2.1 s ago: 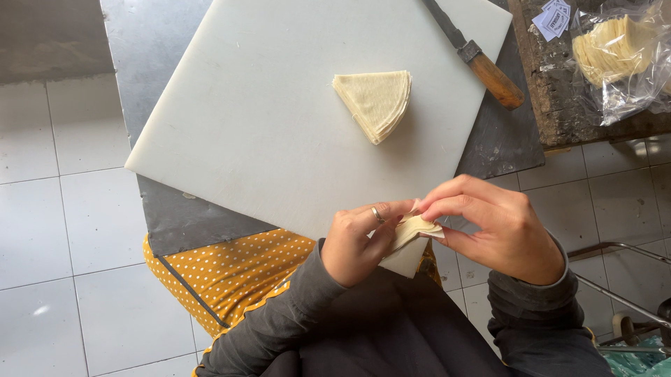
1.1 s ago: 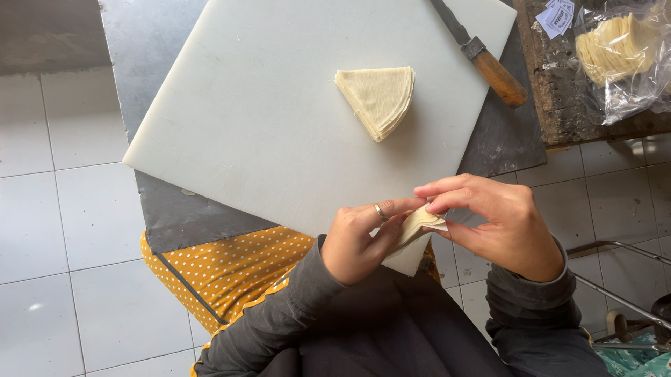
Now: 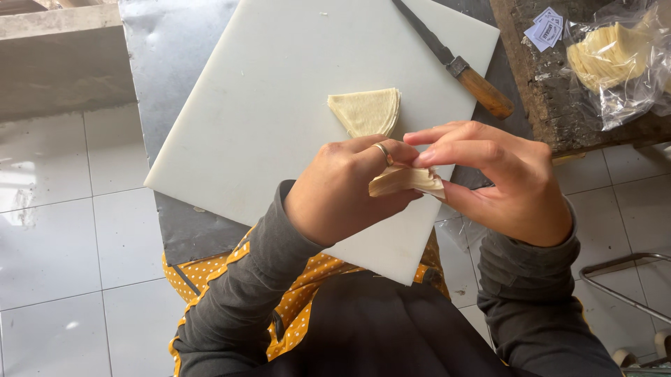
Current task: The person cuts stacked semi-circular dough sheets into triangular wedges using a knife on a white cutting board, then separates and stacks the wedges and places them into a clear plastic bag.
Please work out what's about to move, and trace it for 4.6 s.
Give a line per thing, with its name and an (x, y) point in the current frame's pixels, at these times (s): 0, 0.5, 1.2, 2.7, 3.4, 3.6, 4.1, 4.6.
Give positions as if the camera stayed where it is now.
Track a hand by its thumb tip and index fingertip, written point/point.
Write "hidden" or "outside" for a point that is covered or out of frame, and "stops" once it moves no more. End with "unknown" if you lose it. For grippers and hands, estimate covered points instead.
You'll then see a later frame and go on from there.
small stack of dough wedges: (406, 181) (415, 173) (406, 163) (371, 113) hidden hidden hidden hidden
clear plastic bag with dough wedges: (613, 67) (613, 67) (613, 67) (613, 67) (613, 67) (613, 67) (607, 94) (656, 145)
left hand: (416, 196)/(409, 160) (419, 193)/(417, 153) (399, 165)/(397, 142) (341, 89)/(332, 88) (291, 82)/(251, 59) (289, 79)/(258, 52) (288, 76)/(264, 48) (300, 92)/(282, 59)
right hand: (422, 184)/(433, 152) (428, 182)/(445, 142) (404, 195)/(401, 123) (383, 111)/(408, 80) (481, 122)/(514, 88) (616, 86)/outside (620, 113)/(613, 112) outside

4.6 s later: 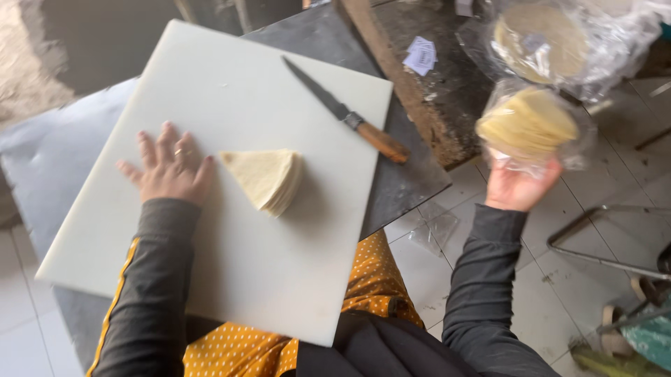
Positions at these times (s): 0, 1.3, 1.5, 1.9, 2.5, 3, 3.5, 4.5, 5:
clear plastic bag with dough wedges: (530, 128) (208, 213) (202, 199) (158, 192) (153, 203) (174, 192) (170, 194) (146, 186) (162, 135)
knife with wooden handle: (352, 119) (358, 66) (360, 78) (386, 142) (361, 112) stops
white cutting board: (229, 176) (248, 178) (245, 184) (227, 200) (206, 219) stops
left hand: (209, 162)/(185, 136) (166, 207)/(171, 186) (166, 195)/(171, 177) (118, 175)/(129, 172) (119, 198)/(118, 157) (124, 181)/(137, 173) (133, 178)/(149, 170) (117, 175)/(97, 125) (131, 122)/(134, 136)
right hand: (557, 151)/(550, 119) (352, 79)/(365, 61) (358, 93)/(375, 80) (379, 152)/(397, 139) (249, 190)/(242, 158) (260, 212)/(215, 215) (274, 215)/(242, 212) (147, 145)/(138, 114) (179, 95)/(172, 101)

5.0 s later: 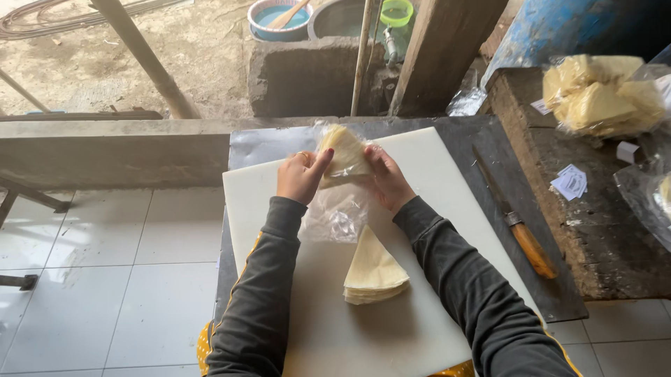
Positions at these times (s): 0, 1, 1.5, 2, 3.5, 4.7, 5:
thick stack of dough wedges: (373, 270) (373, 270) (373, 270) (373, 270) (385, 272) (437, 340) (456, 349)
clear plastic bag with dough wedges: (341, 173) (330, 161) (359, 181) (348, 188) (357, 214) stops
left hand: (328, 156)/(315, 165) (292, 156)/(295, 153) (309, 176)/(297, 183) (310, 175)/(281, 187) (384, 261)/(360, 262) (439, 375)/outside outside
right hand: (374, 150)/(358, 150) (411, 152)/(404, 126) (482, 164)/(480, 143) (418, 198)/(409, 190) (395, 303)/(408, 272) (439, 352)/(453, 354) (455, 363)/outside

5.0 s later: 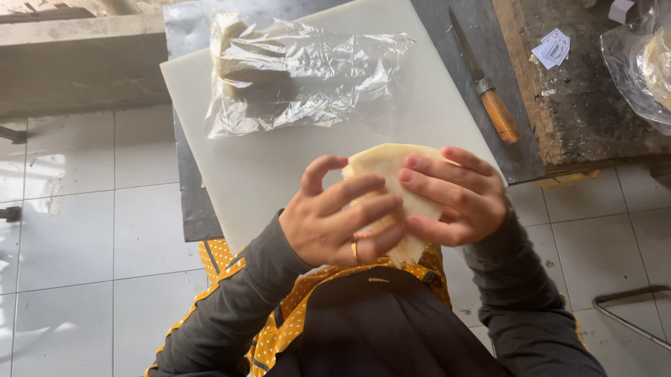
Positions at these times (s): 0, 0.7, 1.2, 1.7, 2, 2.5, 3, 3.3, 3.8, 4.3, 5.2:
thick stack of dough wedges: (393, 188) (395, 194) (432, 187) (452, 32) (455, 52) (446, 68) (420, 95) (405, 89) (402, 91) (352, 103) (366, 105)
clear plastic bag with dough wedges: (294, 73) (294, 73) (294, 73) (294, 73) (294, 73) (294, 73) (294, 73) (294, 73) (277, 73) (278, 62) (281, 64)
white cutting board: (325, 134) (325, 134) (325, 134) (322, 130) (318, 127) stops
left hand: (384, 222)/(394, 232) (386, 200)/(379, 184) (424, 200)/(395, 172) (217, 116)/(198, 114) (215, 92)/(204, 84) (229, 84)/(199, 71) (363, 116)/(323, 110) (365, 148)/(346, 132) (375, 119)/(363, 98) (384, 117)/(379, 105) (423, 199)/(420, 183)
right hand: (397, 208)/(405, 216) (409, 200)/(404, 178) (450, 189)/(431, 168) (486, 21)/(458, 8) (482, 50)/(459, 38) (471, 67)/(450, 56) (439, 84)/(427, 73) (416, 84)/(413, 69) (414, 79)/(407, 66) (370, 87)/(369, 85) (358, 95)/(335, 91)

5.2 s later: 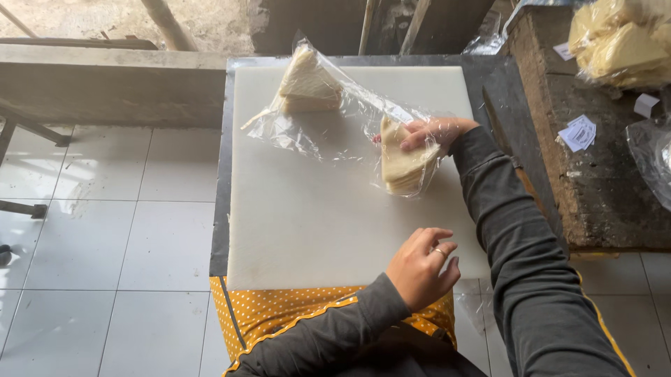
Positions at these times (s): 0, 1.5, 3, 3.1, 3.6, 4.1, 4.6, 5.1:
thick stack of dough wedges: (405, 157) (528, 287) (490, 191) (482, 180) (454, 154) (393, 144) (371, 130) (359, 125)
clear plastic bag with dough wedges: (335, 113) (351, 114) (351, 114) (351, 114) (346, 113) stops
left hand: (453, 258)/(453, 242) (507, 310)/(512, 244) (434, 199)/(429, 194) (429, 188)/(423, 176) (424, 185)/(425, 151) (440, 194)/(438, 180) (432, 198)/(430, 173) (420, 204)/(423, 174)
right hand: (400, 148)/(377, 139) (587, 308)/(524, 207) (508, 193)/(485, 174) (499, 181)/(477, 164) (470, 151)/(451, 137) (419, 125)/(391, 126) (389, 117)/(361, 116) (379, 109)/(348, 114)

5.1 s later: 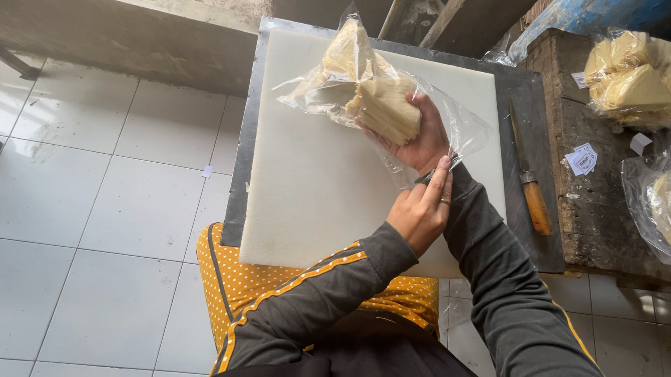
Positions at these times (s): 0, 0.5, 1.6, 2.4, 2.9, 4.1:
thick stack of dough wedges: (386, 108) (402, 121) (364, 104) (341, 109) (345, 98) (347, 107)
clear plastic bag with dough wedges: (372, 96) (373, 100) (373, 106) (370, 115) stops
left hand: (434, 199)/(445, 170) (432, 206)/(445, 177) (411, 206)/(401, 216) (409, 227)/(403, 226) (408, 227)/(402, 229) (414, 233)/(409, 236)
right hand: (413, 94)/(375, 94) (429, 111)/(401, 103) (393, 87)/(364, 87) (367, 95)/(342, 92) (376, 89)/(343, 87) (369, 96)/(342, 93)

